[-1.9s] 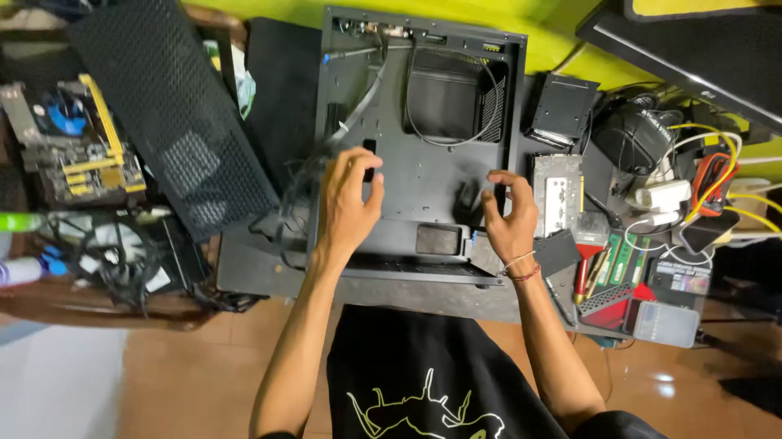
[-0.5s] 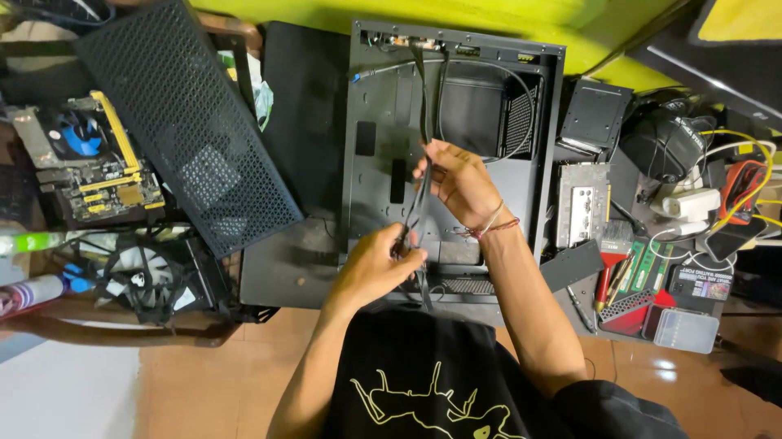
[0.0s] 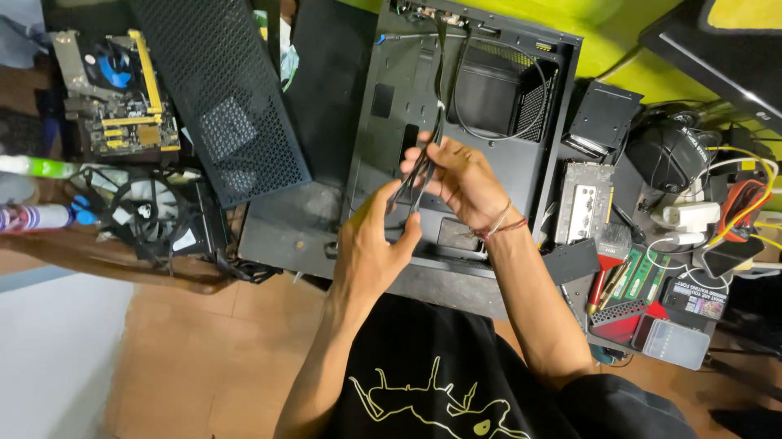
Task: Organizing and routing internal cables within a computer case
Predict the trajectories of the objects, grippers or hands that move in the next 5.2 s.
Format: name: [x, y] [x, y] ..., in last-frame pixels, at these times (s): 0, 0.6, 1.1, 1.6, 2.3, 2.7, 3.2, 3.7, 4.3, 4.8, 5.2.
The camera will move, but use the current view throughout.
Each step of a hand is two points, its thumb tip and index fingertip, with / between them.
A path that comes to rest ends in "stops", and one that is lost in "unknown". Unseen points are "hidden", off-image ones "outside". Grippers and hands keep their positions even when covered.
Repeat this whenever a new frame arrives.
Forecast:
black front-panel cable bundle: [423, 168] [432, 209] [438, 247] [466, 238] [452, 227] [453, 228] [446, 222] [468, 235] [500, 268] [502, 260] [519, 257]
left hand: [414, 216]/[401, 184] [419, 259]/[422, 259] [408, 270]/[421, 250] [468, 251]/[458, 236] [446, 235]/[441, 213] [457, 236]/[446, 204] [446, 233]/[419, 204] [462, 249]/[471, 244] [474, 350]/[476, 304] [457, 335]/[461, 319] [474, 317]/[486, 282]
right hand: [431, 144]/[418, 137] [435, 189]/[421, 186] [440, 269]/[434, 268] [466, 304]/[456, 310] [496, 290]/[492, 294] [493, 305]/[489, 307] [492, 319]/[481, 315] [489, 298]/[470, 281] [542, 275]/[528, 272] [582, 243]/[570, 238] [588, 238]/[579, 227]

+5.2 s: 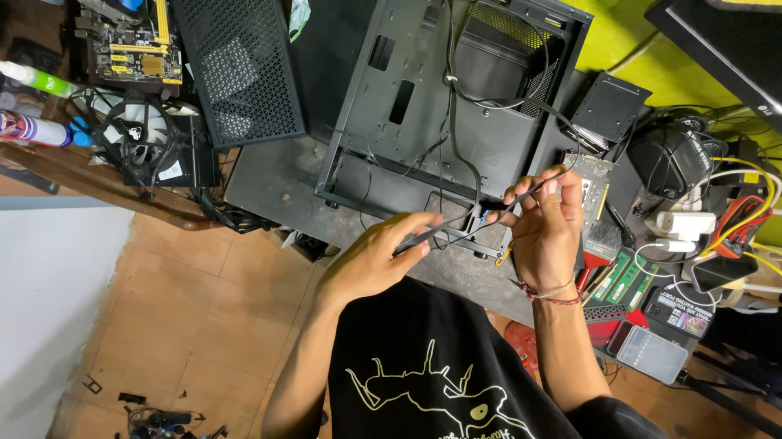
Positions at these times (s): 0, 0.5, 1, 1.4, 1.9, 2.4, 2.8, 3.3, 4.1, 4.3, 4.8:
black front-panel cable bundle: [472, 180] [470, 181] [446, 183] [473, 184] [474, 189] [472, 187] [470, 192] [471, 192] [458, 177] [456, 177] [443, 177]
left hand: [425, 249]/[443, 218] [418, 252]/[434, 239] [412, 268]/[424, 244] [459, 275]/[460, 260] [478, 279]/[478, 269] [470, 179]/[465, 162] [465, 183]/[464, 162] [471, 182]/[466, 157] [459, 174]/[462, 157] [457, 174]/[463, 159] [444, 157]/[458, 147]
right hand: [551, 182]/[545, 173] [554, 181]/[552, 171] [537, 193]/[530, 192] [514, 216]/[497, 246] [496, 234]/[480, 249] [479, 242]/[455, 251] [477, 244]/[448, 236] [473, 238]/[451, 245] [454, 255]/[441, 256] [458, 254]/[456, 264] [449, 263]/[440, 271]

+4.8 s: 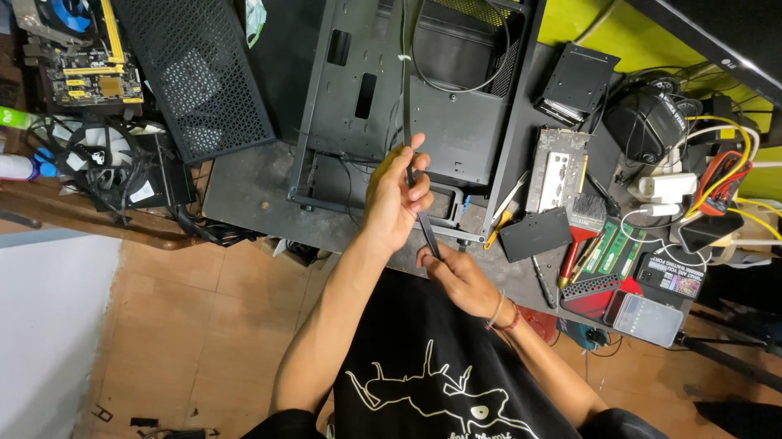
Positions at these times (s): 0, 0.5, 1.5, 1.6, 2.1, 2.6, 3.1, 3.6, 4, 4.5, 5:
black front-panel cable bundle: [409, 171] [407, 167] [389, 129] [388, 130] [388, 148] [380, 157] [376, 151] [377, 169] [373, 175] [377, 176] [372, 182]
left hand: [408, 151]/[422, 139] [398, 138]/[417, 139] [389, 136]/[405, 148] [387, 137]/[402, 147] [385, 175]/[402, 189] [378, 171]/[389, 188] [374, 166]/[384, 183] [366, 184]/[377, 203] [364, 200]/[378, 206] [367, 219]/[368, 232] [326, 243]/[371, 230]
right hand: [426, 257]/[418, 265] [426, 249]/[420, 264] [388, 100]/[374, 114] [386, 98]/[374, 112] [391, 102]/[380, 116] [370, 125]/[356, 159] [369, 135]/[355, 156] [377, 154]/[355, 179] [376, 163]/[353, 178] [372, 177]/[346, 196] [369, 187]/[349, 220]

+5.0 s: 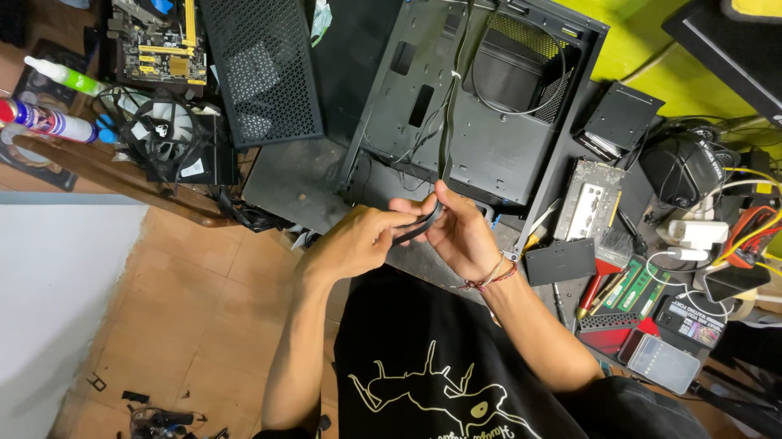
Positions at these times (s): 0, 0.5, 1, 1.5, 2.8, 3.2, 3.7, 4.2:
black front-panel cable bundle: [442, 177] [452, 172] [454, 174] [455, 171] [439, 171] [443, 172] [465, 168] [453, 160]
left hand: [392, 228]/[434, 223] [403, 228]/[425, 214] [406, 259]/[410, 250] [410, 251]/[408, 239] [392, 271]/[417, 265] [393, 245]/[408, 271] [397, 246]/[411, 257] [431, 236]/[404, 247]
right hand: [437, 182]/[414, 211] [447, 175]/[418, 198] [457, 169]/[442, 196] [457, 170]/[438, 198] [442, 170]/[435, 189] [445, 180]/[451, 210] [473, 168]/[479, 210] [461, 167]/[475, 203]

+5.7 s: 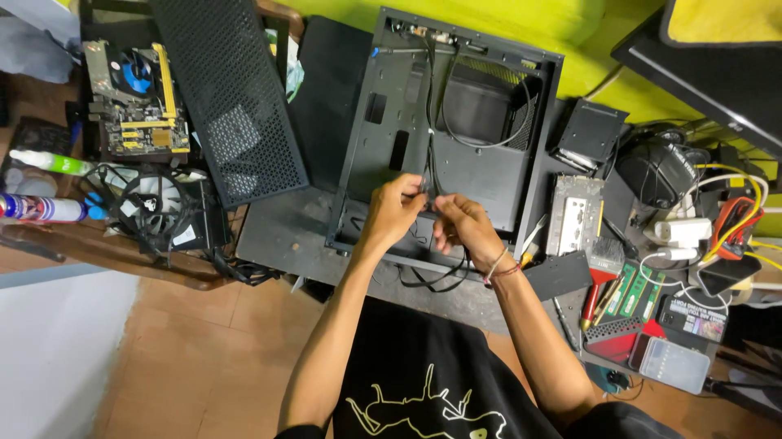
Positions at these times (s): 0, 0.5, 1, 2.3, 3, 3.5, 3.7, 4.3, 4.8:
black front-panel cable bundle: [434, 185] [434, 183] [438, 183] [438, 180] [438, 180] [437, 186] [445, 187] [452, 200] [463, 214]
left hand: [424, 197]/[425, 183] [415, 197]/[415, 186] [411, 191]/[410, 186] [433, 164]/[432, 155] [423, 186]/[426, 181] [423, 205]/[424, 191] [412, 197]/[412, 179] [406, 232]/[407, 213] [395, 227]/[392, 223]
right hand: [439, 200]/[431, 208] [442, 198]/[436, 206] [448, 183]/[436, 203] [447, 183]/[435, 204] [445, 181]/[436, 205] [431, 196]/[433, 203] [441, 197]/[443, 207] [438, 220]/[439, 221] [456, 232]/[452, 233]

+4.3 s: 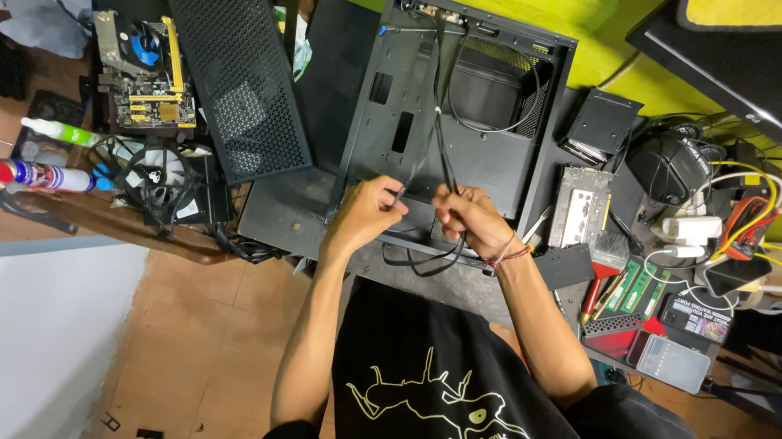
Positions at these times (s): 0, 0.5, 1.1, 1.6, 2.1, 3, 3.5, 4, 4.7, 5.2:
black front-panel cable bundle: [450, 180] [460, 194] [471, 207] [472, 212] [467, 210] [458, 210] [454, 219] [455, 216] [448, 211] [438, 222]
left hand: [402, 210]/[404, 192] [392, 206]/[389, 202] [404, 262]/[417, 237] [395, 240]/[390, 239] [410, 256]/[415, 247] [401, 259]/[397, 230] [391, 268]/[401, 255] [389, 279]/[395, 256] [348, 251]/[348, 242] [431, 292]/[428, 306]
right hand: [435, 200]/[436, 201] [452, 212]/[448, 213] [462, 228]/[455, 227] [460, 237]/[452, 237] [454, 236]/[446, 240] [443, 242]/[442, 238] [433, 241]/[431, 240] [437, 240]/[437, 242] [444, 235]/[442, 231] [429, 229]/[421, 245]

